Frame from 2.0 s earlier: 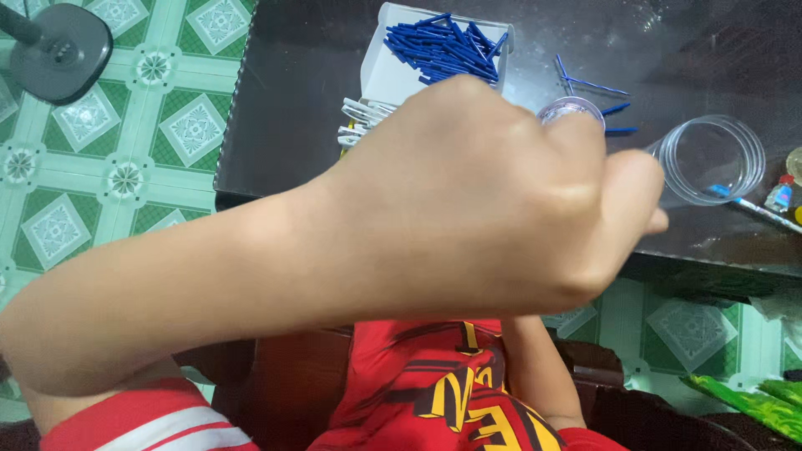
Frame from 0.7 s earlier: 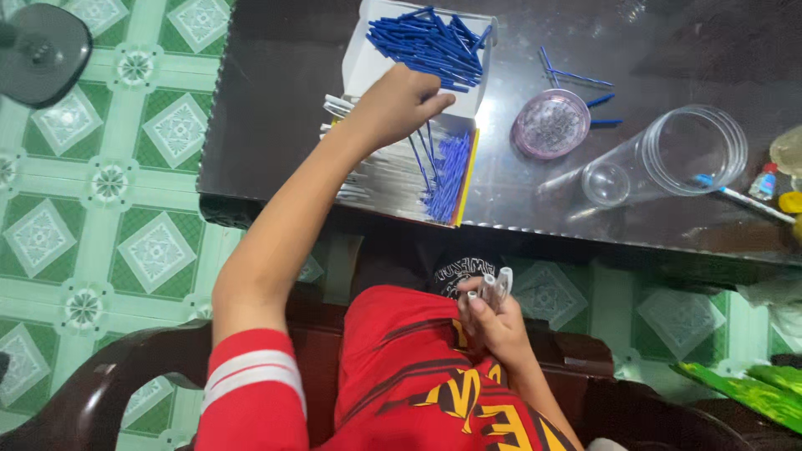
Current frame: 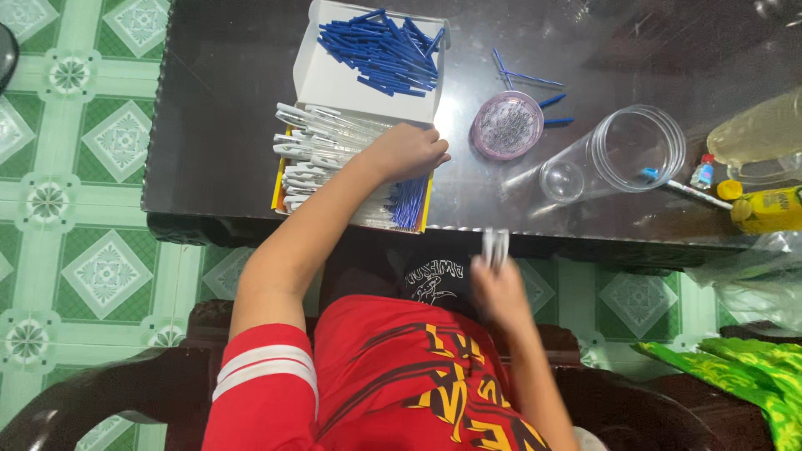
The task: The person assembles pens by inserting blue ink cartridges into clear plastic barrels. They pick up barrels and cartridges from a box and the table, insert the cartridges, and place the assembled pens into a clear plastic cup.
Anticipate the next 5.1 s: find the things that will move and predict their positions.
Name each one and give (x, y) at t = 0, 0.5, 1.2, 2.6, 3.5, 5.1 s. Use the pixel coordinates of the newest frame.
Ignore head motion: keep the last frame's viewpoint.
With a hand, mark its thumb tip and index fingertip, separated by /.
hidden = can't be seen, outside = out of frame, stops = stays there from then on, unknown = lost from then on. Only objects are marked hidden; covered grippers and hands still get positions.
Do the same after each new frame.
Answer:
bunch of clear pen barrels: (495, 248) (539, 116) (539, 123) hidden hidden hidden
left hand: (448, 157)/(438, 152) (443, 161)/(436, 155) (444, 163)/(435, 160) (319, 181)/(304, 178) (324, 179)/(290, 167) (283, 284)/(234, 268)
right hand: (475, 265)/(476, 275) (538, 147)/(544, 158) (559, 125)/(570, 118) (323, 189)/(323, 177) (329, 213)/(322, 168) (642, 52)/(701, 11)

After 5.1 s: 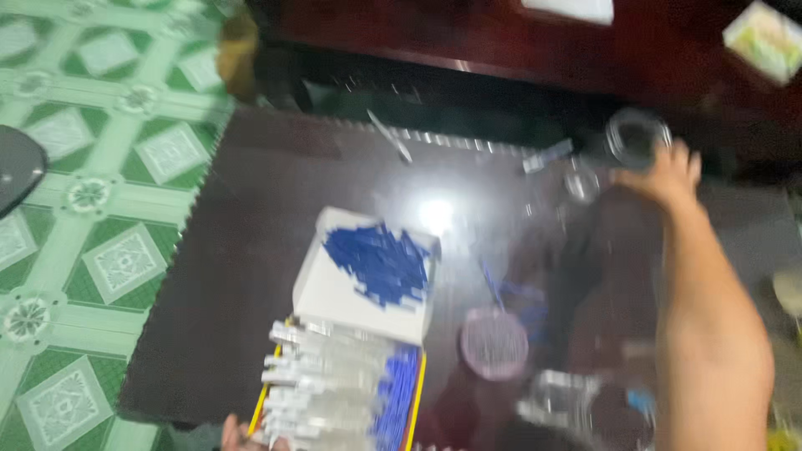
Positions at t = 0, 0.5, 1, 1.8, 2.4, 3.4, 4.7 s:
clear plastic jar: (618, 153) (702, 124) (691, 311) (595, 304) stops
clear pen barrel with white clip: hidden hidden hidden hidden hidden (564, 326) (547, 393)
left hand: (285, 430)/(235, 413) (284, 401)/(245, 385) (268, 361)/(246, 356) (311, 330)/(287, 325) (322, 329)/(287, 320) (324, 347)/(286, 339) (473, 247)/(480, 240)
right hand: (614, 170)/(660, 135) (726, 124)/(747, 125) (686, 409)/(697, 410) (434, 380)/(442, 373) (355, 339)/(352, 331) (562, 338)/(575, 332) (545, 408)/(544, 391)

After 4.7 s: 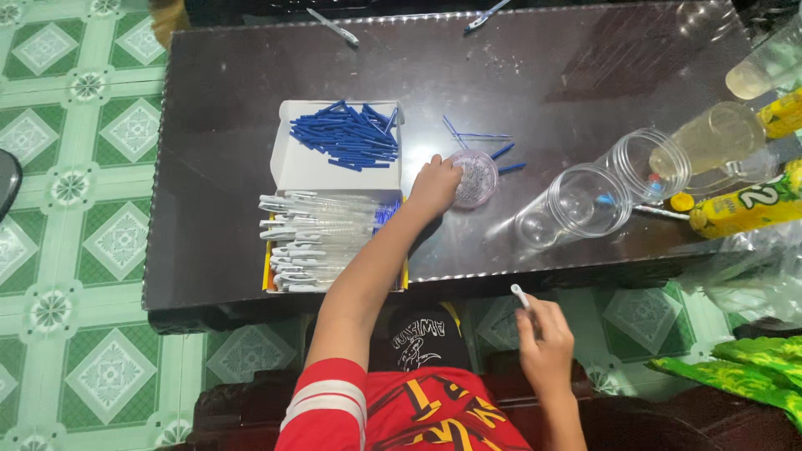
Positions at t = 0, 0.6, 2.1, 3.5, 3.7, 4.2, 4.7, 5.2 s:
clear pen barrel with white clip: (523, 299) (495, 294) (395, 294) (368, 309) (369, 302) (386, 293) (353, 291) (326, 292)
thin blue ink cartridge: hidden hidden hidden hidden hidden (423, 255) (360, 269) (331, 264)
left hand: (447, 185)/(453, 178) (444, 175)/(446, 178) (363, 283)/(361, 280) (364, 302)/(371, 293) (376, 295)/(382, 286) (389, 288)/(393, 281) (356, 287)/(361, 281) (327, 289)/(333, 287)
right hand: (522, 313)/(520, 299) (492, 308)/(488, 298) (409, 309)/(395, 290) (385, 246)/(401, 237) (392, 239)/(399, 236) (416, 255)/(415, 254) (347, 274)/(357, 270) (369, 185)/(355, 184)

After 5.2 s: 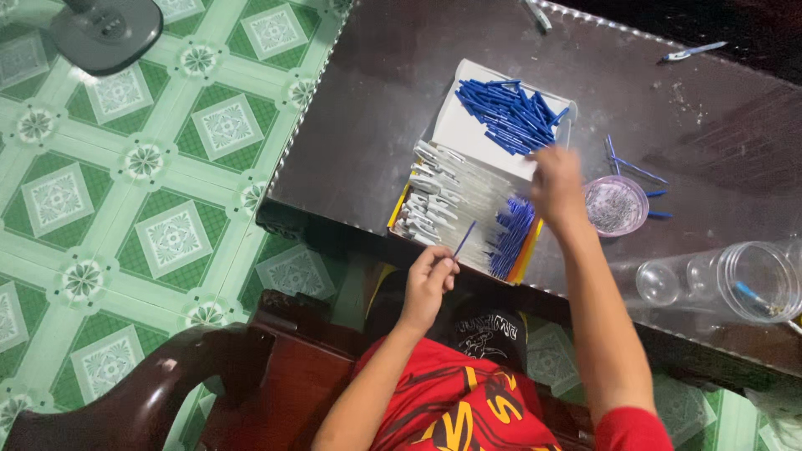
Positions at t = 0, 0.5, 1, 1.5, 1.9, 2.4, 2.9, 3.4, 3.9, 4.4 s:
clear pen barrel with white clip: (447, 263) (448, 263) (480, 287) (452, 293) (450, 293) (444, 294) (455, 321) (526, 320) (606, 339) outside
thin blue ink cartridge: (464, 239) (463, 241) (524, 281) (531, 288) (533, 293) (533, 311) hidden hidden hidden hidden
dark blue plastic pen tube: hidden hidden (587, 292) (580, 298) (583, 304) (579, 318) hidden hidden hidden hidden
left hand: (450, 260)/(455, 261) (449, 264)/(453, 265) (489, 285)/(498, 285) (495, 287)/(504, 289) (498, 291)/(506, 292) (505, 309)/(513, 306) (520, 330)/(543, 319) (532, 324)/(546, 307) (547, 335)/(559, 321) (484, 282)/(488, 279)
right hand: (535, 181)/(520, 174) (542, 172)/(544, 168) (612, 297)/(598, 295) (605, 301)/(594, 306) (609, 305)/(600, 318) (606, 305)/(624, 334) (530, 320)/(530, 309) (633, 315)/(630, 312) (694, 345)/(679, 337) outside

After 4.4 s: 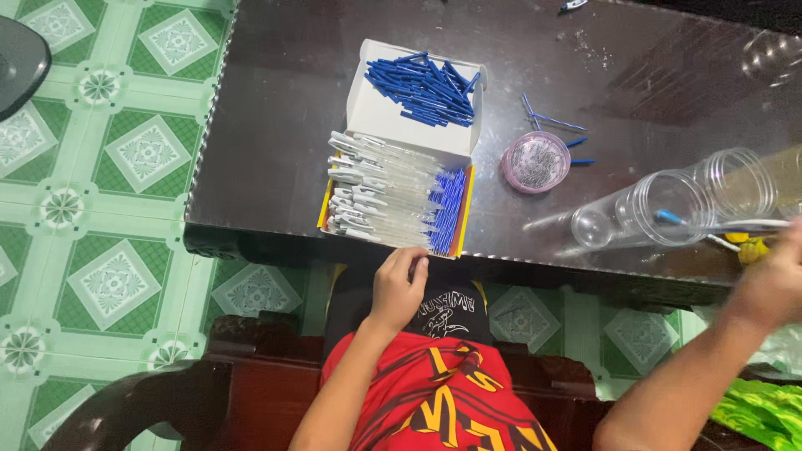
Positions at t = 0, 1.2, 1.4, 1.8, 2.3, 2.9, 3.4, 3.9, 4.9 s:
clear pen barrel with white clip: (756, 225) (630, 212) stops
clear pen barrel with white clip: hidden hidden hidden hidden (381, 218) (453, 298) (446, 307) (421, 279) (428, 278)
left hand: (423, 260)/(426, 256) (391, 244)/(390, 245) (368, 220)/(351, 201) (370, 204)/(353, 201) (365, 214)/(356, 211) (458, 303)/(461, 293) (450, 308)/(454, 306) (425, 281)/(420, 281) (431, 278)/(430, 275)
right hand: outside/(773, 253) (542, 158)/(545, 155) (544, 151)/(549, 142) (544, 147)/(552, 141) (479, 214)/(488, 201) (477, 290)/(481, 267) (456, 303)/(469, 311) (448, 218)/(461, 208) (450, 226)/(459, 212)

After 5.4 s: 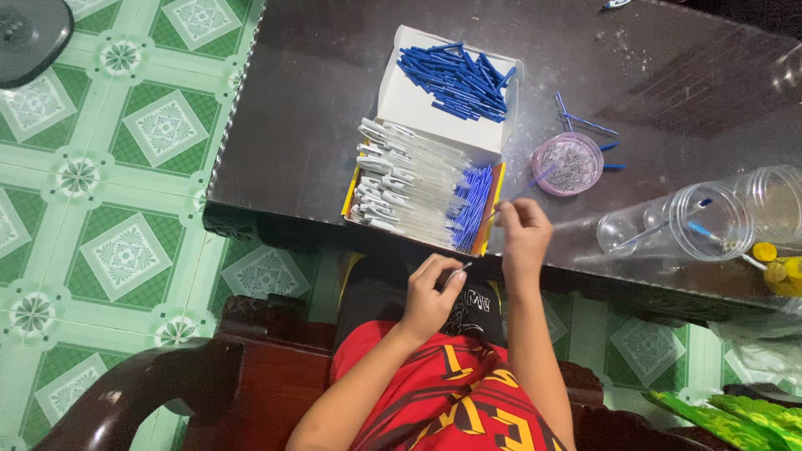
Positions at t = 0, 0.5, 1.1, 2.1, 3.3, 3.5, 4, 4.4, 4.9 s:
clear pen barrel with white clip: (459, 269) (471, 261) (468, 268) (438, 276) (434, 276) (438, 279) (443, 286) stops
thin blue ink cartridge: (491, 218) (522, 211) (522, 223) (460, 248) (452, 252) (457, 255) (466, 263) stops
dark blue plastic pen tube: hidden hidden hidden hidden (504, 202) (505, 211) (510, 221) (509, 223) (498, 236)
left hand: (463, 271)/(463, 268) (476, 261)/(475, 258) (477, 266)/(474, 264) (446, 275)/(444, 275) (442, 275)/(438, 277) (444, 277)/(443, 281) (450, 286)/(449, 289) (449, 288)/(447, 289) (455, 289)/(453, 283)
right hand: (502, 204)/(502, 206) (505, 226)/(499, 223) (508, 237)/(503, 235) (493, 136)/(490, 132) (500, 206)/(501, 195) (504, 215)/(503, 204) (508, 225)/(507, 213) (510, 227)/(506, 217) (492, 240)/(492, 232)

